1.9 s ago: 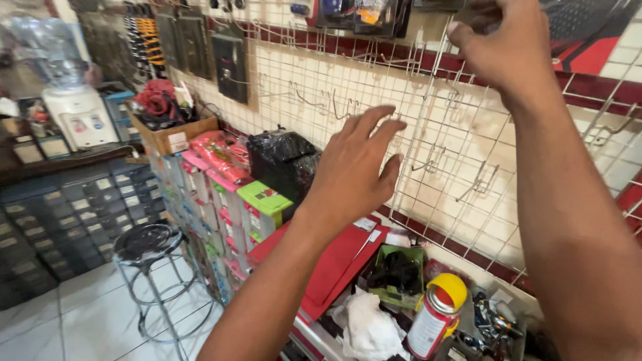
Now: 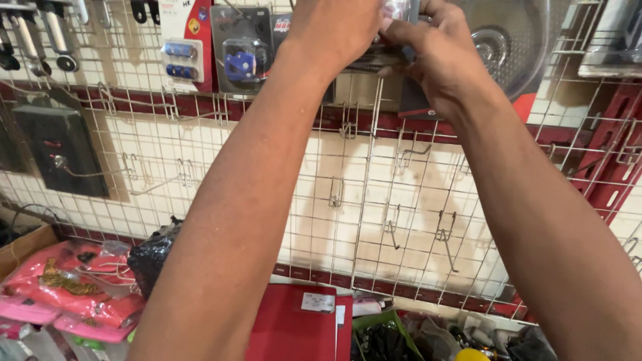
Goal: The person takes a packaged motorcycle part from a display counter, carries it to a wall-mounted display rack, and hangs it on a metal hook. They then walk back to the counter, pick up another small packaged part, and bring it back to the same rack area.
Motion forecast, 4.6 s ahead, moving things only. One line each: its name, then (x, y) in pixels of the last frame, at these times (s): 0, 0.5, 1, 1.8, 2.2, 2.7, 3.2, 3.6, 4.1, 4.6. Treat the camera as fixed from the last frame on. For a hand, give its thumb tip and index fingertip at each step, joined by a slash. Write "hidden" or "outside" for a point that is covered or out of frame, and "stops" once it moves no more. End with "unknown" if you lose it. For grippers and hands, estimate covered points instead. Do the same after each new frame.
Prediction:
gray blister pack with round red part: (393, 22) (399, 10) (390, 40) (431, 319) outside outside hidden hidden hidden hidden
right hand: (387, 28)/(387, 11) outside (410, 30)/(410, 15) outside/(466, 332) outside outside unknown

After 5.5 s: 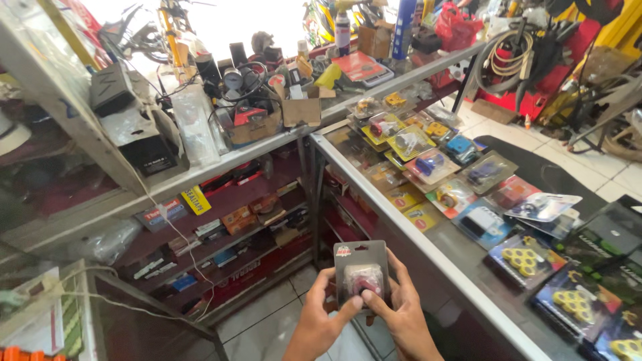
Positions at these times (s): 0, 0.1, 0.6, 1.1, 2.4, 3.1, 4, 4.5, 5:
gray blister pack with round red part: (361, 277) (350, 260) (330, 184) (336, 142) (337, 127) (334, 121) hidden hidden hidden
left hand: (361, 302)/(346, 265) (348, 278)/(343, 258) (325, 185)/(318, 174) (332, 139)/(326, 133) (333, 137)/(329, 119) (330, 136)/(325, 117) (448, 337)/(480, 330) outside outside
right hand: (364, 291)/(382, 250) (356, 272)/(370, 245) (330, 207)/(353, 176) (333, 158)/(360, 138) (333, 139)/(352, 127) (330, 136)/(349, 121) (447, 349)/(481, 356) outside outside

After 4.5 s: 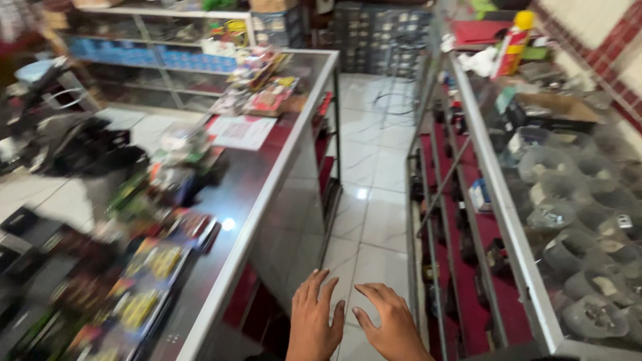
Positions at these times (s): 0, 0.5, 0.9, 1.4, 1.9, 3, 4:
left hand: (339, 303)/(334, 278) (365, 204)/(365, 188) (387, 173)/(389, 162) (434, 105)/(438, 90) (456, 45)/(462, 28) outside unknown
right hand: (354, 311)/(355, 284) (383, 203)/(389, 189) (401, 172)/(407, 164) (445, 107)/(450, 101) (475, 38)/(483, 30) outside outside

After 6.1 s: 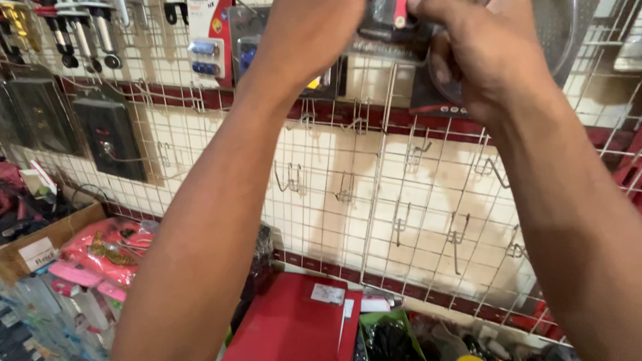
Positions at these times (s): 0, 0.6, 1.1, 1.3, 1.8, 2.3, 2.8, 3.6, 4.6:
dark blister pack with red hook-shaped part: (393, 20) (369, 225) outside outside outside hidden hidden hidden hidden
left hand: outside/(350, 5) (363, 252)/(358, 233) outside outside outside unknown
right hand: (419, 4)/(426, 15) (374, 247)/(370, 223) outside outside outside unknown

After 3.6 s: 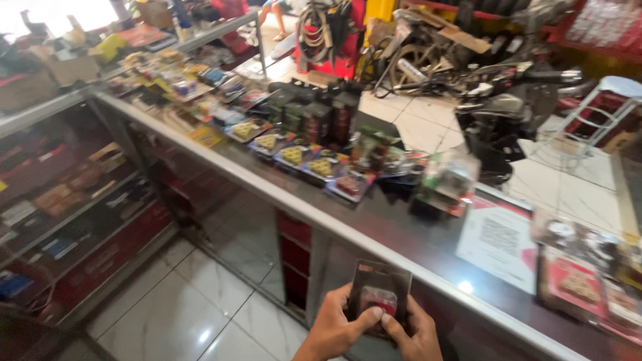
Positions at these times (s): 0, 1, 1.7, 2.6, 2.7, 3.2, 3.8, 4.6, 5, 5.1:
dark blister pack with red hook-shaped part: (379, 298) (171, 166) (131, 121) (105, 71) (105, 70) (98, 71) (103, 69) stops
left hand: (379, 311)/(381, 297) (166, 173)/(163, 168) (120, 118)/(124, 118) (104, 84)/(91, 64) (103, 86)/(90, 64) (100, 88)/(85, 65) (102, 86)/(88, 66) (103, 87)/(90, 67) (97, 87)/(77, 71) (96, 86)/(76, 72)
right hand: (386, 316)/(388, 290) (183, 179)/(184, 174) (150, 138)/(149, 137) (118, 86)/(122, 85) (116, 86)/(127, 83) (110, 85)/(119, 87) (114, 82)/(124, 83) (114, 83)/(127, 84) (116, 92)/(134, 91) (119, 95)/(136, 93)

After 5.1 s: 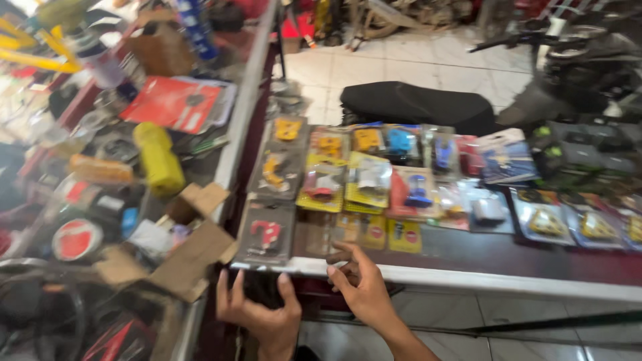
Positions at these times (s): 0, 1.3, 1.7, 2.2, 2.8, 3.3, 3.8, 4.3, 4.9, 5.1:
left hand: (281, 276)/(240, 276) outside outside outside outside outside outside unknown
right hand: (330, 270)/(333, 244) outside outside outside outside outside unknown

